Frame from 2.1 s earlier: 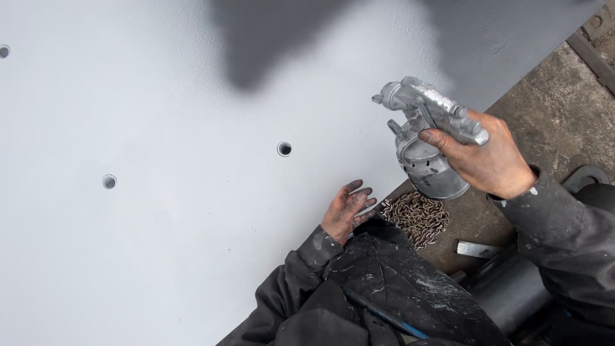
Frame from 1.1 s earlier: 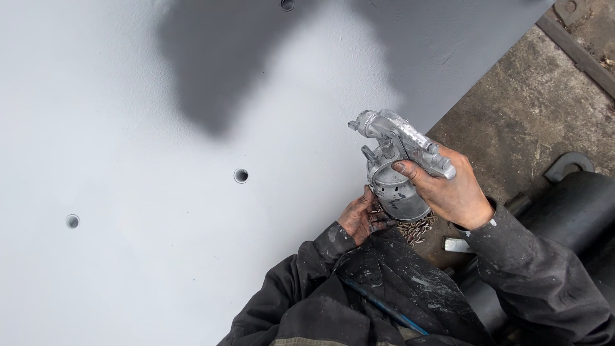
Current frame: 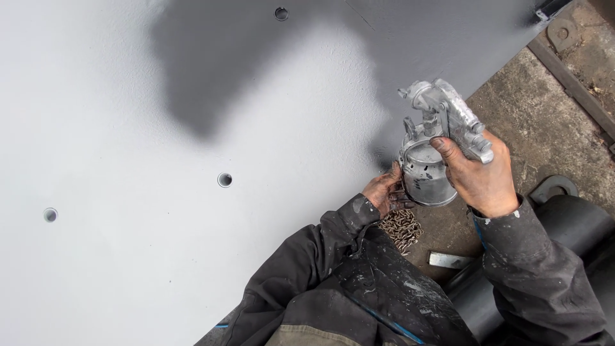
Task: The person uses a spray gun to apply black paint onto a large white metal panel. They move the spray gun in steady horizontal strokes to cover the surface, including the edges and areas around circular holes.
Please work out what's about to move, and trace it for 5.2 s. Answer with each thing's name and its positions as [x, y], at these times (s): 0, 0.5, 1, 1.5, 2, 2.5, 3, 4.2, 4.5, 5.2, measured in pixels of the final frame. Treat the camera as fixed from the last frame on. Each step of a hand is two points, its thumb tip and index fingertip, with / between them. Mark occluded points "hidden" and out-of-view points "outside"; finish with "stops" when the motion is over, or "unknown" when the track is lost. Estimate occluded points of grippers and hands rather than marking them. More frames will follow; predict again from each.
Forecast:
silver paint spray gun with cup and air hose: [434, 139] [378, 184] [315, 218] [338, 175] [411, 119] [401, 121] [323, 188] [450, 126] [437, 140] [366, 196]
left hand: [396, 165]/[409, 175] [361, 203]/[369, 203] [324, 232]/[336, 228] [339, 199]/[353, 200] [386, 149]/[391, 158] [374, 156]/[385, 163] [324, 213]/[336, 210] [406, 163]/[411, 166] [400, 178]/[406, 181] [349, 216]/[355, 215]
right hand: [435, 145]/[445, 147] [370, 185]/[383, 185] [309, 222]/[317, 217] [328, 174]/[342, 175] [395, 114]/[414, 115] [391, 116]/[405, 114] [323, 191]/[326, 178] [446, 128]/[456, 124] [434, 145]/[443, 133] [357, 198]/[367, 189]

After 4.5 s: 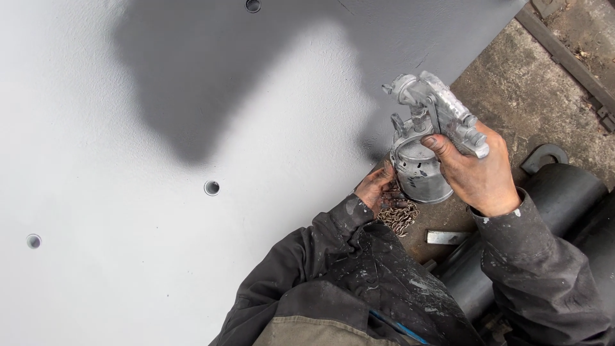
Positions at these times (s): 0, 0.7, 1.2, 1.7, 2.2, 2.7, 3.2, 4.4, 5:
silver paint spray gun with cup and air hose: [427, 134] [358, 198] [323, 231] [370, 184] [433, 131] [420, 146] [366, 198] [380, 183] [449, 133]
left hand: [392, 168]/[398, 169] [343, 213]/[350, 208] [326, 246]/[334, 227] [357, 215]/[361, 196] [390, 174]/[393, 168] [386, 180]/[391, 179] [353, 219]/[359, 214] [361, 210]/[365, 202] [399, 169]/[405, 171]
right hand: [424, 140]/[433, 125] [349, 202]/[359, 189] [319, 240]/[325, 227] [368, 189]/[378, 185] [428, 139]/[436, 123] [420, 155]/[425, 137] [362, 205]/[367, 194] [378, 189]/[390, 187] [446, 142]/[452, 120]

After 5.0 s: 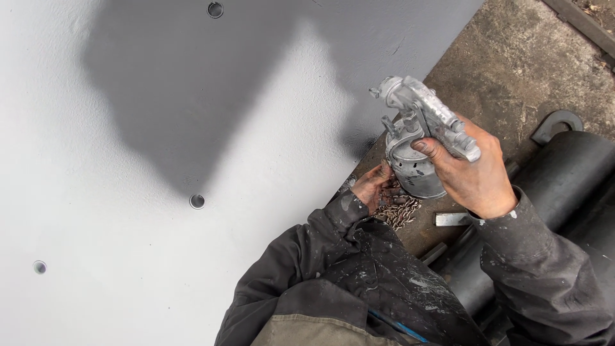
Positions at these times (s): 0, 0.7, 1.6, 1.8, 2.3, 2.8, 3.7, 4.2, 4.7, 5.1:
silver paint spray gun with cup and air hose: [419, 136] [377, 188] [309, 257] [328, 238] [374, 188] [406, 155] [351, 213] [310, 261] [324, 244] [378, 198]
left hand: [387, 165]/[396, 165] [372, 206]/[376, 196] [330, 255]/[339, 235] [340, 240]/[349, 225] [366, 207]/[373, 199] [384, 176]/[391, 171] [355, 221]/[366, 216] [334, 256]/[344, 243] [341, 245]/[347, 228] [371, 204]/[375, 197]
right hand: [416, 146]/[421, 121] [376, 205]/[383, 183] [307, 275]/[318, 262] [323, 250]/[335, 239] [368, 196]/[382, 193] [393, 156]/[410, 149] [349, 225]/[356, 213] [304, 272]/[317, 261] [322, 255]/[332, 245] [369, 201]/[380, 193]

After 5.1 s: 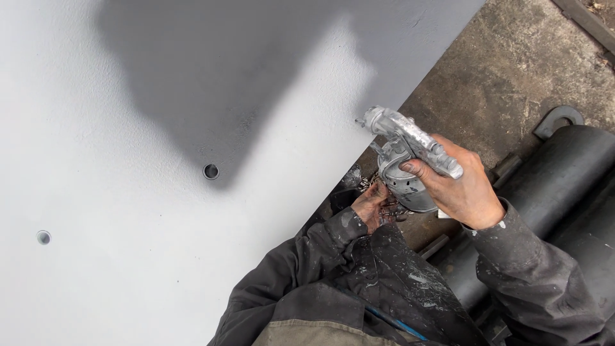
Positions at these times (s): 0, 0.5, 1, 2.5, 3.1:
silver paint spray gun with cup and air hose: [406, 158] [464, 119] [414, 198] [461, 187] [426, 209]
left hand: [383, 183]/[386, 179] [419, 158]/[422, 161] [390, 209]/[395, 201] [413, 200]/[412, 190] [395, 219]/[401, 214]
right hand: [398, 160]/[408, 154] [467, 128]/[475, 112] [418, 208]/[420, 188] [465, 196]/[470, 179] [430, 223]/[431, 200]

